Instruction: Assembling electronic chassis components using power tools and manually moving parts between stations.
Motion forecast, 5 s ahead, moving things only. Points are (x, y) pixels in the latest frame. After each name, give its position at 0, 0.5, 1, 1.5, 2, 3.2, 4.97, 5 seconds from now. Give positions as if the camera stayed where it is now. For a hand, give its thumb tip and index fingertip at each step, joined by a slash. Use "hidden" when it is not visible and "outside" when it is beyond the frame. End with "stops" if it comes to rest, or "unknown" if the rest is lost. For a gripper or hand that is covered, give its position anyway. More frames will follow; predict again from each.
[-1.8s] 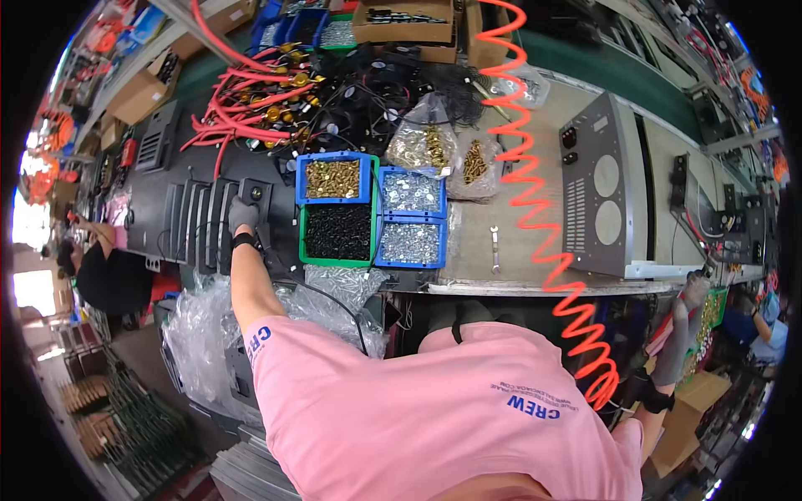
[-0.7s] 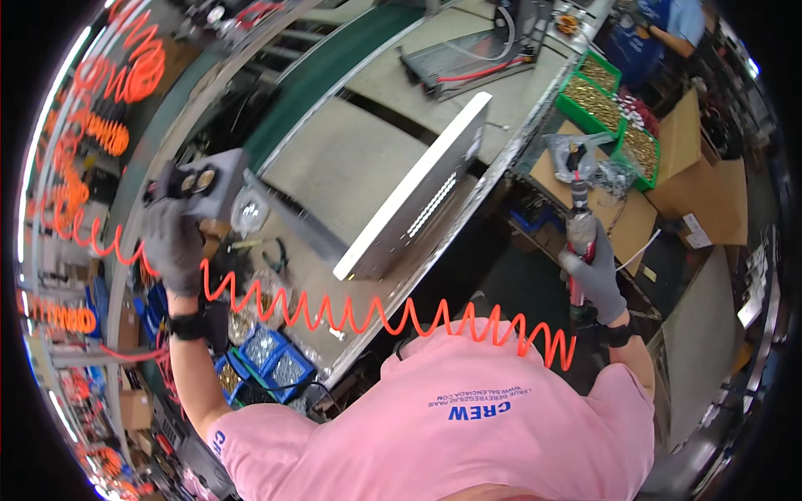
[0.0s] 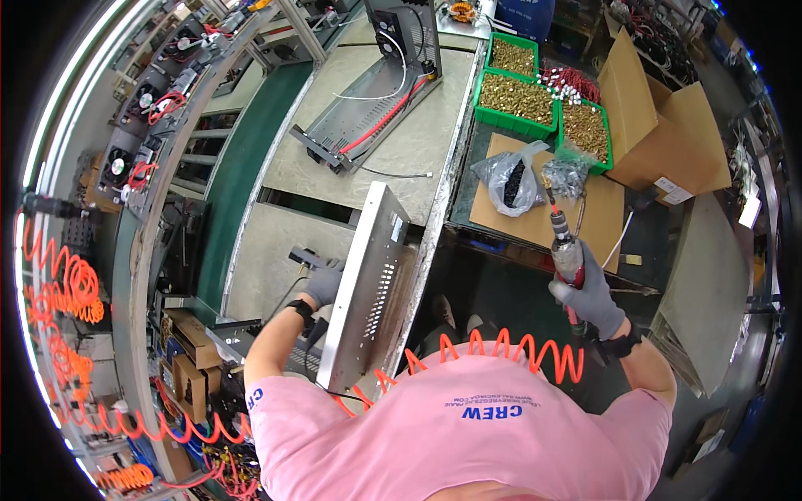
red and silver pneumatic screwdriver: (566, 257) (485, 242) (462, 247) (456, 252) (448, 249) (446, 240) (625, 324) (623, 322)
gray control panel with knobs: (313, 263) (314, 262) (355, 224) (358, 223) (362, 224) (368, 223) hidden hidden
orange coiled air hose: (388, 382) (441, 318) (452, 302) (449, 301) (448, 294) (445, 291) (590, 383) (589, 382)
left hand: (348, 284)/(350, 272) (367, 278)/(364, 281) (313, 170)/(329, 191) (319, 166)/(333, 189) (322, 169)/(337, 191) (330, 171)/(344, 195) (452, 141)/(455, 143) (437, 136)/(439, 141)
right hand: (553, 287)/(563, 245) (484, 266)/(485, 227) (466, 265)/(465, 239) (461, 268)/(460, 245) (454, 266)/(452, 241) (457, 253)/(457, 234) (607, 357)/(629, 325) (606, 356)/(628, 322)

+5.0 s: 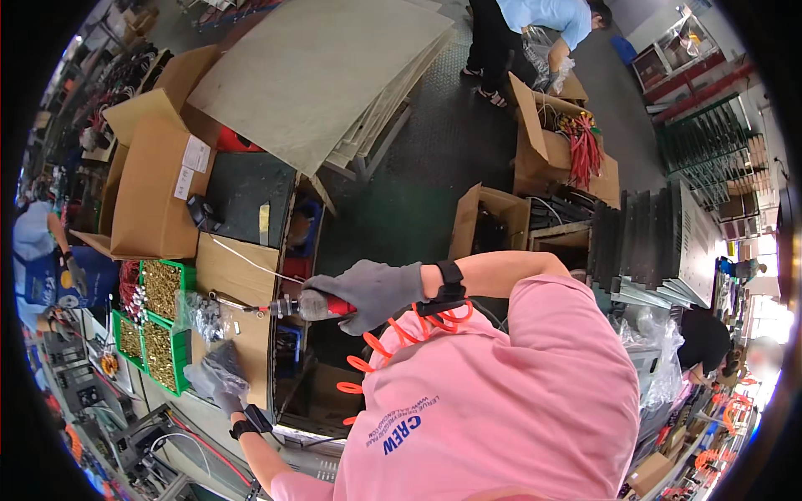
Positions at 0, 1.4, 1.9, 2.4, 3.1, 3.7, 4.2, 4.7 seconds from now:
red and silver pneumatic screwdriver: (311, 304) (307, 315) (316, 312) (306, 299) (303, 290) (308, 291) (304, 317) (300, 406)
small silver metal socket: (237, 328) (237, 328) (237, 328) (237, 328) hidden hidden (236, 345) (280, 481)
orange coiled air hose: (382, 344) (377, 342) (369, 356) (360, 359) (379, 330) (384, 322) (374, 349) (408, 485)
left hand: (216, 383)/(220, 381) (243, 331)/(248, 316) (256, 325)/(257, 312) (258, 321)/(257, 313) (246, 322)/(237, 322) (244, 322)/(237, 317) (246, 340)/(243, 334) (290, 461)/(289, 456)
right hand: (350, 325)/(314, 287) (347, 331)/(314, 301) (347, 330)/(316, 298) (336, 315)/(303, 283) (336, 310)/(310, 278) (343, 313)/(317, 286) (337, 325)/(304, 299) (326, 403)/(290, 396)

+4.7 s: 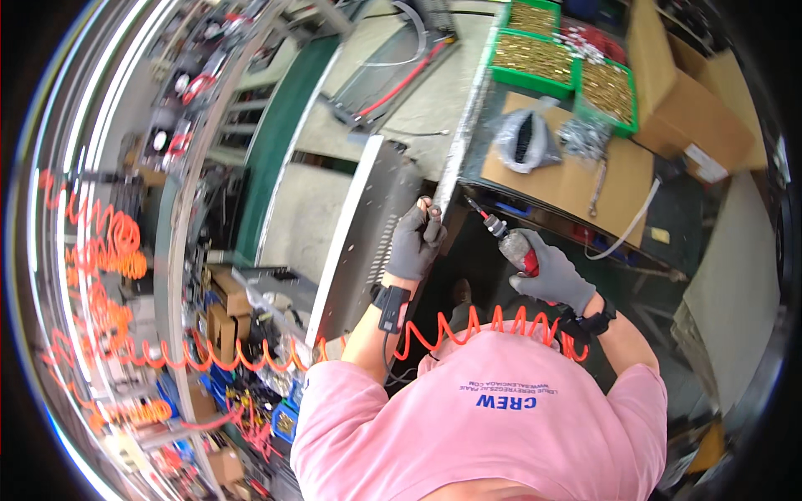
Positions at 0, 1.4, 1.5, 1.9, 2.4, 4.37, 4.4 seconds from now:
red and silver pneumatic screwdriver: (516, 249) (338, 305) (332, 313) (326, 333) hidden hidden hidden
orange coiled air hose: (376, 341) (311, 315) (307, 314) (270, 333) (270, 333) hidden hidden
left hand: (420, 202)/(428, 203) (341, 339)/(338, 338) (343, 340)/(338, 339) (358, 399)/(352, 398) (423, 496)/outside (667, 479)/(666, 479) (669, 479)/(668, 479)
right hand: (517, 281)/(519, 233) (354, 321)/(341, 293) (349, 325)/(333, 304) (341, 445)/(327, 443) (371, 472)/(357, 468) (612, 500)/(611, 495) outside/(612, 497)

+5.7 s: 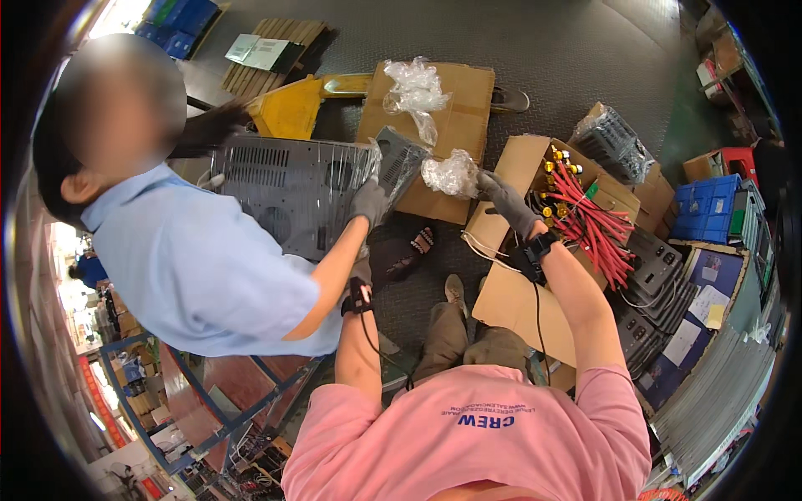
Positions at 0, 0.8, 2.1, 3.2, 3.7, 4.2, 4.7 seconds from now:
plastic-wrapped stack of gray vented panels: (399, 163) (399, 163) (397, 193) (424, 201) (480, 272) (534, 380) (549, 462)
crumpled clear plastic wrap: (451, 174) (454, 170) (472, 208) hidden hidden hidden hidden
right hand: (479, 175)/(475, 179) (439, 180)/(447, 182) (446, 151)/(447, 160) (507, 191)/(497, 193) (529, 361)/(528, 344) (523, 440)/(528, 426) outside/(518, 494)

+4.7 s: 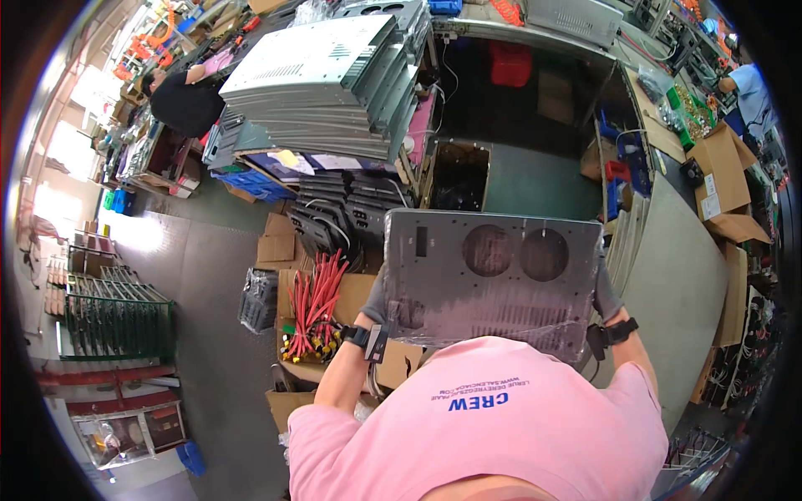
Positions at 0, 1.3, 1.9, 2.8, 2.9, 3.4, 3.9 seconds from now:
plastic-wrapped stack of gray vented panels: (491, 282) (404, 29) (363, 47) outside stops
left hand: (390, 266)/(407, 263) (334, 10)/(338, 18) (313, 18)/(309, 28) (571, 116)/(553, 128) (606, 144)/(578, 147) (584, 92)/(555, 85) (466, 29)/(447, 27)
right hand: (594, 249)/(572, 248) (475, 10)/(460, 19) (422, 8)/(415, 21) (409, 48)/(420, 88) (391, 52)/(407, 97) (401, 38)/(420, 61) outside/(319, 5)

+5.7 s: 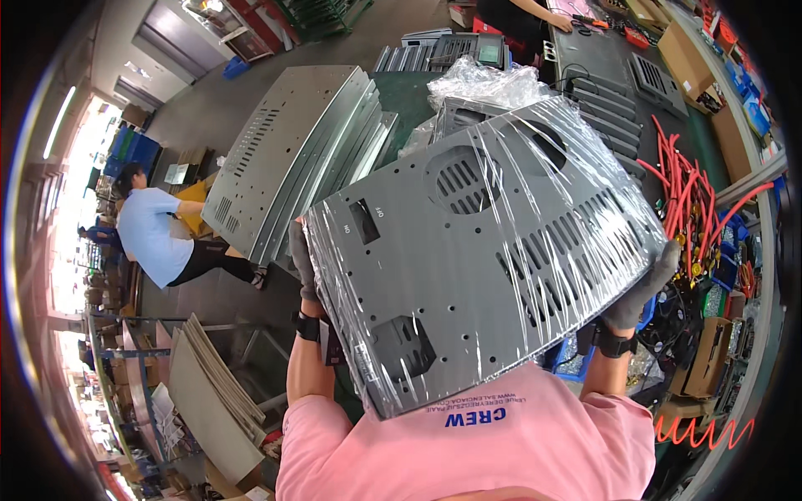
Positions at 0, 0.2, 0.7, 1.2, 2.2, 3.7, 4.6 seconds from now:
plastic-wrapped stack of gray vented panels: (482, 250) (485, 222) (471, 185) (483, 181) (408, 254) stops
black scissors: hidden hidden hidden hidden (398, 201) (482, 376) (491, 330)
left hand: (286, 216)/(314, 207) (276, 249)/(302, 236) (335, 264)/(365, 251) (325, 258)/(349, 248) (406, 211)/(394, 200) (435, 281)/(437, 245) (464, 258)/(458, 245)
right hand: (677, 247)/(640, 213) (661, 207)/(683, 181) (584, 79)/(554, 78) (608, 121)/(600, 109) unknown

